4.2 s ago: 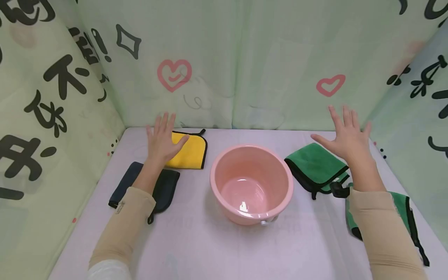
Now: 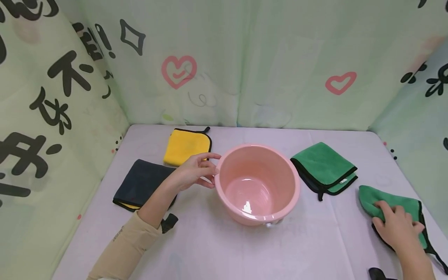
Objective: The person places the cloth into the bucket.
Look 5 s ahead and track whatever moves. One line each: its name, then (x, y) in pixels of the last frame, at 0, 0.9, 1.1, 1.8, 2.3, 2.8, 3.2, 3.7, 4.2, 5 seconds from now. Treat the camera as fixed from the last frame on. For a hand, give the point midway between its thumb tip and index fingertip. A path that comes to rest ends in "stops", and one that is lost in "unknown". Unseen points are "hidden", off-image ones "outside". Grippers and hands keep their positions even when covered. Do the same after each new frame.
green cloth with black trim: (393, 212) (392, 185) (376, 172) (327, 151) (281, 155) (260, 163) (255, 165) (254, 167) (252, 173) (250, 180)
right hand: (378, 208) (386, 185) (372, 175) (323, 157) (284, 168) (260, 180) (254, 186) (251, 188) (246, 194) (249, 204)

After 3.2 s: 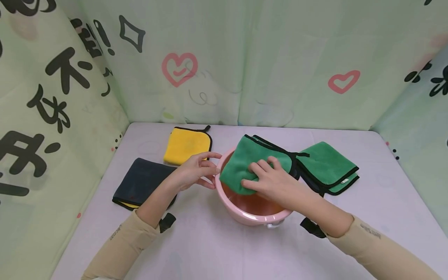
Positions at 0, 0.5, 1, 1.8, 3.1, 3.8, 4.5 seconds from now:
green cloth with black trim: (257, 165) (255, 167) (253, 173) (251, 180) (250, 186) (252, 191) (252, 191)
right hand: (256, 186) (251, 188) (247, 194) (250, 204) (253, 197) (264, 169) (327, 154)

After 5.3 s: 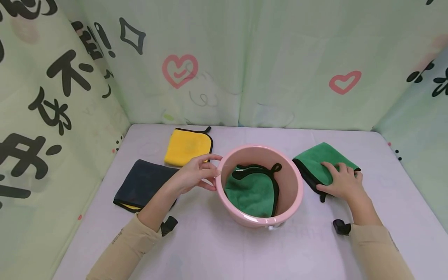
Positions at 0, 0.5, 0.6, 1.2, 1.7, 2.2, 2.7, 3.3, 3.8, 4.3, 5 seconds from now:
green cloth with black trim: (326, 166) (326, 165) (326, 165) (326, 162) (326, 151) (319, 134) (293, 139) (263, 165) (256, 172) (252, 177) (251, 181)
right hand: (322, 172) (323, 170) (324, 169) (327, 166) (333, 156) (328, 142) (309, 148) (277, 170) (270, 178) (259, 184) (257, 190)

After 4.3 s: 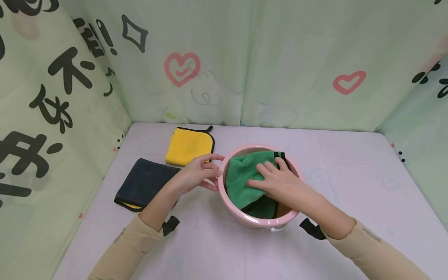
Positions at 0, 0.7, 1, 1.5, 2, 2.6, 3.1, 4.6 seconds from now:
left hand: (230, 165) (230, 165) (230, 165) (230, 165) (230, 165) (230, 165) (230, 165) (191, 173)
right hand: (261, 185) (259, 191) (260, 193) (261, 195) (282, 160) (311, 152) (304, 169) (301, 170)

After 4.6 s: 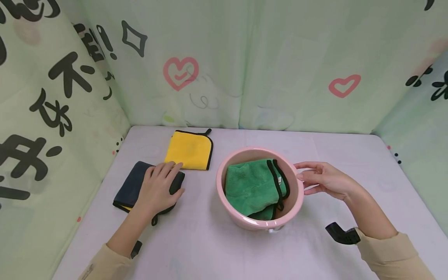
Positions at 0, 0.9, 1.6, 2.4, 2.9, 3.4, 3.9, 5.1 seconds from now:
dark gray cloth with yellow underside: (148, 188) (149, 187) (148, 186) (147, 182) (144, 180) (153, 162) (184, 151) (255, 180)
left hand: (189, 175) (173, 193) (171, 191) (170, 187) (164, 179) (173, 164) (199, 154) (272, 194)

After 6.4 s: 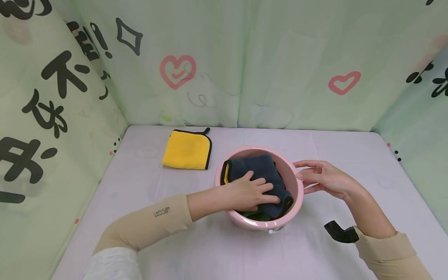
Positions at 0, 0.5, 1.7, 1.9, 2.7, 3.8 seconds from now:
left hand: (275, 203) (272, 206) (223, 135) (208, 134) (194, 155) (194, 156)

